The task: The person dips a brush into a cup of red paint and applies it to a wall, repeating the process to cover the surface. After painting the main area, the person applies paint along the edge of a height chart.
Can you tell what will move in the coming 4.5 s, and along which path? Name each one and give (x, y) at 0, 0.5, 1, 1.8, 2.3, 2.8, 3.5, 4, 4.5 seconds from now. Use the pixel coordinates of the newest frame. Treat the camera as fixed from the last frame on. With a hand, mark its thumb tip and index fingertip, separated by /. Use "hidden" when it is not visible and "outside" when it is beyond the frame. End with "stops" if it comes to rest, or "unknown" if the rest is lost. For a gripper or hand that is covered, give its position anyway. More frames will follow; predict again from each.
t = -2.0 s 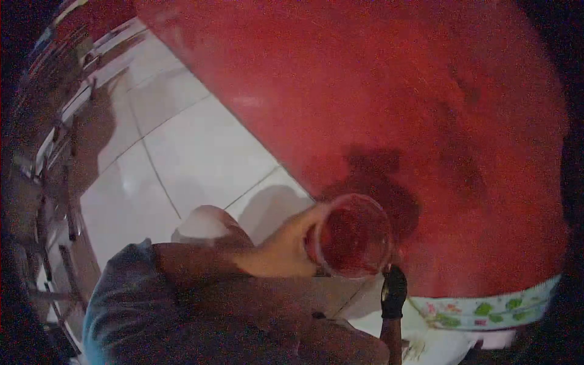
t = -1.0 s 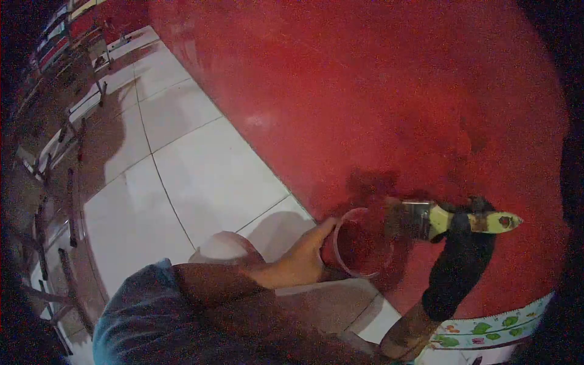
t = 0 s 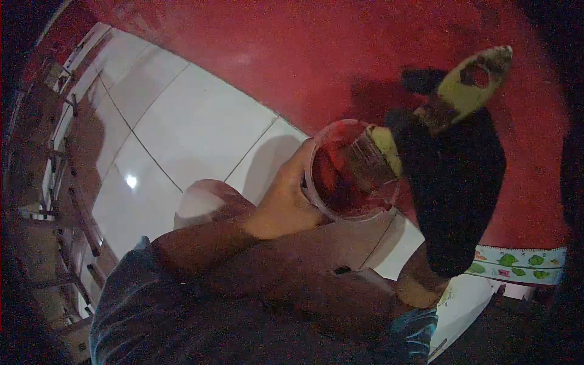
clear plastic cup of red paint: (349, 171) (346, 170) (346, 158) (407, 132) (386, 108) outside (254, 33) (223, 39) (201, 40)
yellow-handled paintbrush: (415, 128) (403, 127) (434, 115) (491, 100) (527, 76) hidden hidden outside outside
left hand: (356, 214)/(347, 130) (350, 211)/(343, 132) (354, 202)/(342, 121) (427, 205)/(391, 100) (403, 206)/(372, 100) (378, 77)/outside (238, 70)/(256, 20) (204, 76)/(230, 24) (196, 86)/(203, 21)
right hand: (414, 122)/(415, 93) (410, 120)/(409, 86) (465, 110)/(466, 79) (496, 121)/(516, 90) unknown

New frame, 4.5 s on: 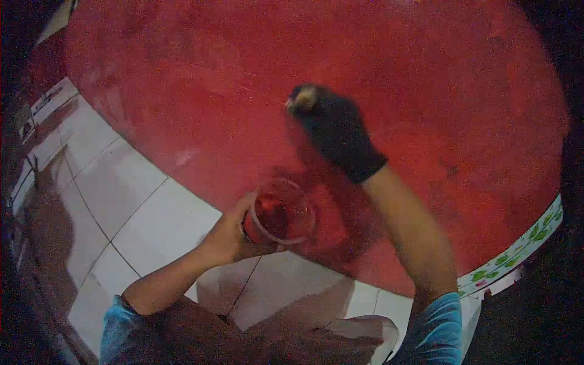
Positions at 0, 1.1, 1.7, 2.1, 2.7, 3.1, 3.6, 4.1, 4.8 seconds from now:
clear plastic cup of red paint: (278, 213) (286, 215) (294, 227) (295, 226) (295, 218) (305, 219) (311, 206) (301, 206) (272, 197)
yellow-handled paintbrush: (301, 100) (369, 160) (325, 201) (324, 199) (347, 199) (357, 200) (406, 153) (391, 179) (434, 144)
left hand: (282, 251)/(275, 193) (289, 252)/(282, 199) (297, 263)/(289, 205) (297, 267)/(287, 206) (305, 259)/(287, 196) (316, 255)/(301, 201) (320, 242)/(307, 195) (312, 244)/(296, 195) (288, 238)/(268, 184)
right hand: (310, 96)/(307, 88) (377, 154)/(372, 155) (317, 202)/(322, 190) (320, 198)/(324, 191) (363, 186)/(355, 194) (375, 188)/(367, 198) (423, 166)/(414, 160) (421, 169)/(421, 160) (401, 152)/(398, 144)

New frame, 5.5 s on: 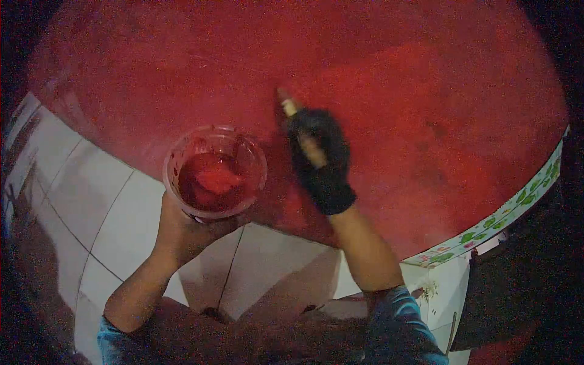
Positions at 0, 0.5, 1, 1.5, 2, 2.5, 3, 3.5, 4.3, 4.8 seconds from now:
clear plastic cup of red paint: (215, 174) (205, 175) (190, 174) (174, 177) (170, 180) (162, 181) (191, 177) (223, 176) (235, 184) (250, 200)
yellow-handled paintbrush: (299, 125) (300, 122) (295, 102) (272, 89) (233, 93) (290, 53) (361, 19) outside (314, 144) (291, 153)
left hand: (246, 222)/(207, 162) (235, 222)/(195, 162) (225, 225)/(175, 159) (211, 228)/(163, 161) (202, 235)/(157, 164) (194, 236)/(149, 168) (223, 225)/(186, 161) (252, 225)/(217, 157) (258, 230)/(225, 161) (262, 245)/(234, 173)
right hand: (306, 127)/(303, 119) (307, 123)/(301, 116) (291, 105)/(286, 98) (271, 97)/(265, 90) (240, 94)/(233, 89) (217, 166)/(214, 167) (341, 39)/(338, 22) outside (322, 139)/(317, 137) (285, 141)/(287, 129)

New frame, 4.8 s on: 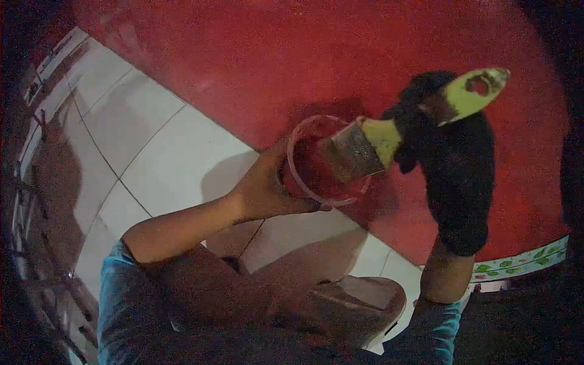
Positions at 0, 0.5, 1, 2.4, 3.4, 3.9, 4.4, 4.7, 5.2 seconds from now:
clear plastic cup of red paint: (326, 162) (320, 164) (314, 154) (283, 82) (211, 80) (151, 52) (150, 19) (153, 30) (178, 53)
yellow-handled paintbrush: (406, 128) (371, 130) (398, 117) (347, 78) (328, 9) (384, 23) outside (270, 7) outside
left hand: (323, 214)/(315, 128) (317, 220)/(305, 134) (316, 210)/(302, 124) (290, 120)/(268, 74) (225, 115)/(208, 73) (200, 81)/(160, 53) (181, 34)/(154, 23) (162, 58)/(158, 32) (162, 79)/(181, 41)
right hand: (406, 114)/(406, 101) (367, 125)/(369, 115) (416, 100)/(405, 104) (371, 89)/(352, 83) (321, 15)/(319, 13) (340, 23)/(337, 29) (319, 1)/(317, 5) (273, 7)/(270, 1) outside

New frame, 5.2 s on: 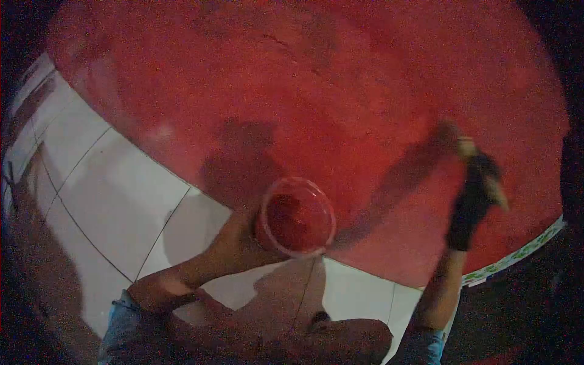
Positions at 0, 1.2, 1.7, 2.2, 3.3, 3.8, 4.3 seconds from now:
clear plastic cup of red paint: (295, 217) (329, 236) (328, 235) (321, 239) stops
yellow-handled paintbrush: (474, 160) (411, 191) (390, 201) (389, 231) (378, 205) (410, 183) (463, 144)
left hand: (293, 261)/(279, 187) (343, 280)/(321, 217) (333, 273)/(321, 217) (325, 274)/(314, 218) (321, 273)/(307, 216) (333, 276)/(315, 220) (333, 277)/(315, 222)
right hand: (459, 169)/(460, 162) (430, 189)/(426, 181) (398, 201)/(396, 189) (395, 226)/(397, 218) (388, 209)/(386, 193) (418, 193)/(413, 192) (458, 150)/(461, 142)

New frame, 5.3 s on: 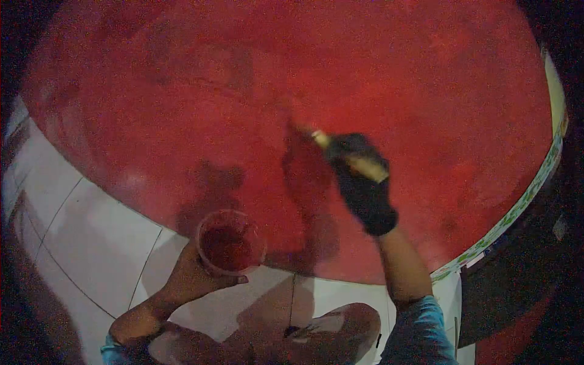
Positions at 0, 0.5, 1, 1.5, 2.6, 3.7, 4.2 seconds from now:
clear plastic cup of red paint: (230, 243) (234, 242) (235, 240) (243, 240) (302, 231) (290, 242) (290, 243)
yellow-handled paintbrush: (336, 149) (409, 116) (447, 144) (318, 243) (384, 164) (347, 197) (330, 200)
left hand: (247, 285)/(224, 224) (251, 283)/(231, 227) (252, 280)/(234, 231) (262, 283)/(239, 230) (319, 271)/(291, 209) (304, 277)/(276, 221) (302, 285)/(277, 216)
right hand: (354, 145)/(349, 135) (402, 127)/(399, 116) (436, 155)/(434, 144) (322, 251)/(315, 241) (405, 156)/(400, 145) (355, 184)/(352, 163) (333, 190)/(325, 167)

